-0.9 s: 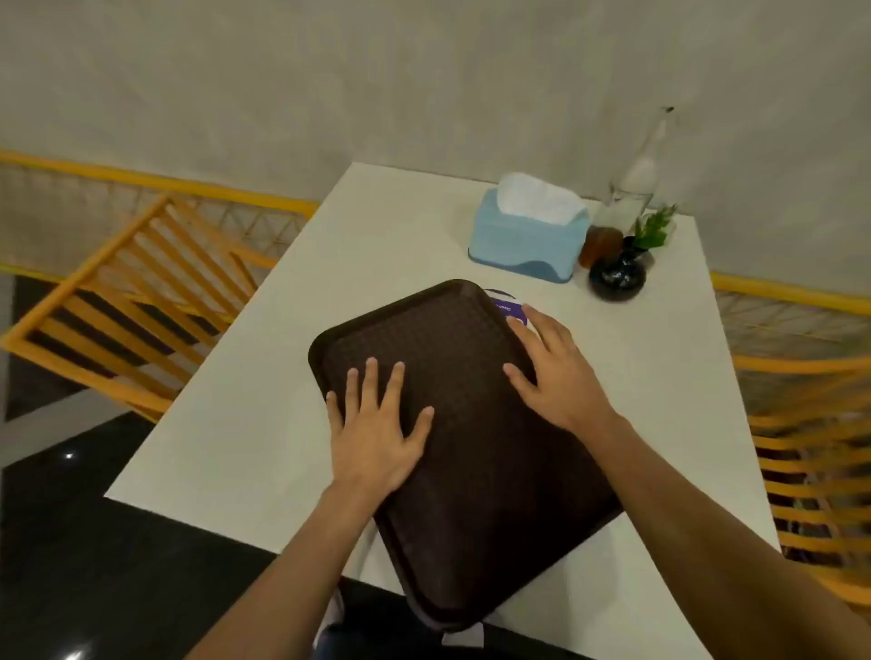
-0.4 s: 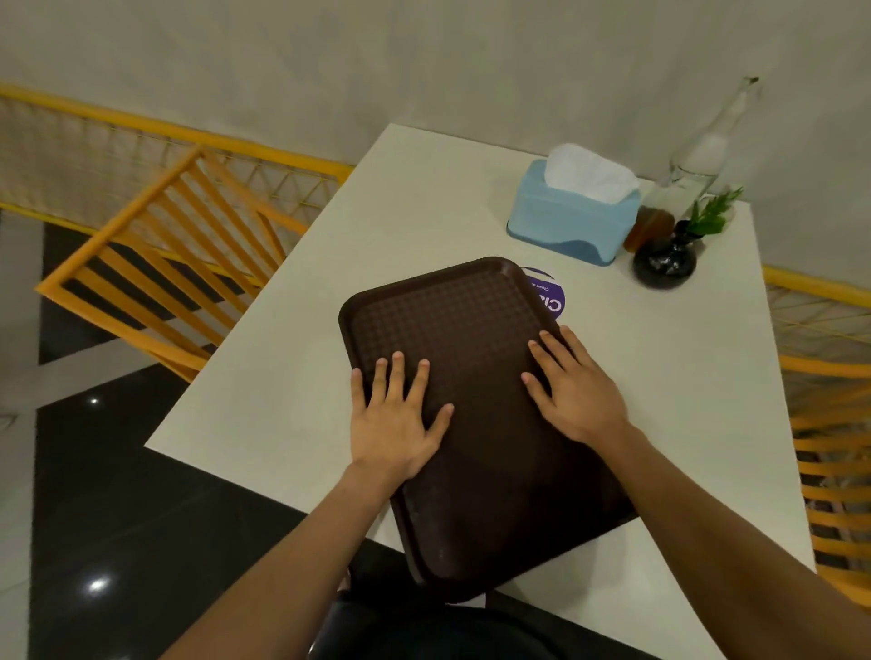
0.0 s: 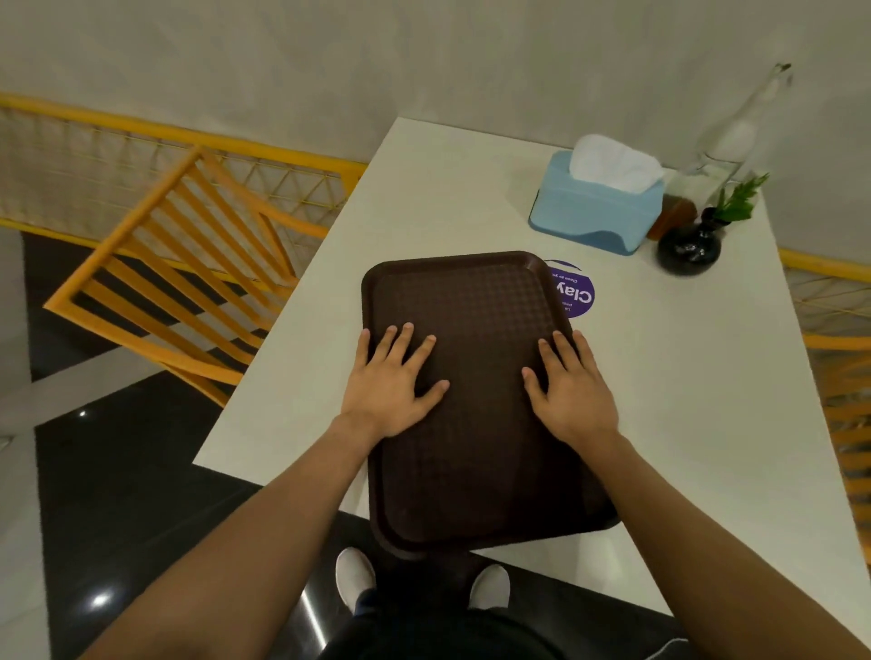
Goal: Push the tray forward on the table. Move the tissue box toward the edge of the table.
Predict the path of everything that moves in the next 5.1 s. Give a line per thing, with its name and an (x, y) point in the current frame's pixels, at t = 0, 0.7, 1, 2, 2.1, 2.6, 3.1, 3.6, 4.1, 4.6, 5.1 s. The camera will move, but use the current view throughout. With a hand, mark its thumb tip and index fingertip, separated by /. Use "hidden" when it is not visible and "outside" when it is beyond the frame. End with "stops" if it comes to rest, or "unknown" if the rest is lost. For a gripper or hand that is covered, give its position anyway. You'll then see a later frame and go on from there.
dark brown plastic tray: (479, 389) (451, 382) (432, 357) (399, 326) (408, 322) (411, 312) (415, 318) (409, 320) (404, 302) stops
left hand: (447, 378)/(429, 334) (385, 366)/(357, 321) (370, 335)/(350, 292) (298, 294)/(301, 273) (308, 291)/(310, 270) (313, 286)/(314, 261) (316, 296)/(315, 265) (312, 299)/(312, 266) (316, 284)/(313, 258) (410, 235)/(397, 185) (573, 203)/(538, 150)
right hand: (528, 364)/(546, 341) (499, 371)/(534, 335) (480, 350)/(518, 326) (477, 348)/(496, 324) (486, 342)/(506, 320) (481, 335)/(506, 312) (464, 333)/(510, 309) (460, 336)/(505, 313) (458, 331)/(506, 310) (528, 299)/(567, 279) (634, 201)/(673, 181)

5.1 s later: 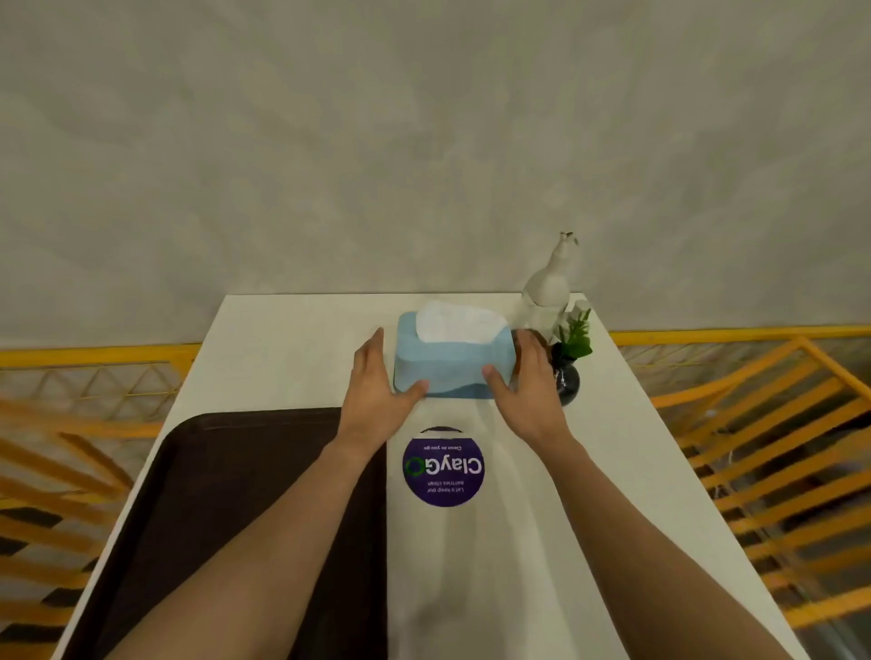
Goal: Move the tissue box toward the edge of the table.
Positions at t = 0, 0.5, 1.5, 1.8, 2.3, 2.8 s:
light blue tissue box: (455, 354) (455, 349) (281, 317) (246, 309) (263, 297) (262, 293)
left hand: (429, 381)/(378, 330) (443, 373)/(413, 331) (252, 338)/(217, 292) (211, 329)/(180, 286) (234, 310)/(213, 284) (237, 306)/(213, 278)
right hand: (488, 364)/(516, 334) (477, 373)/(509, 335) (299, 335)/(338, 296) (257, 325)/(302, 289) (276, 311)/(303, 279) (276, 302)/(309, 276)

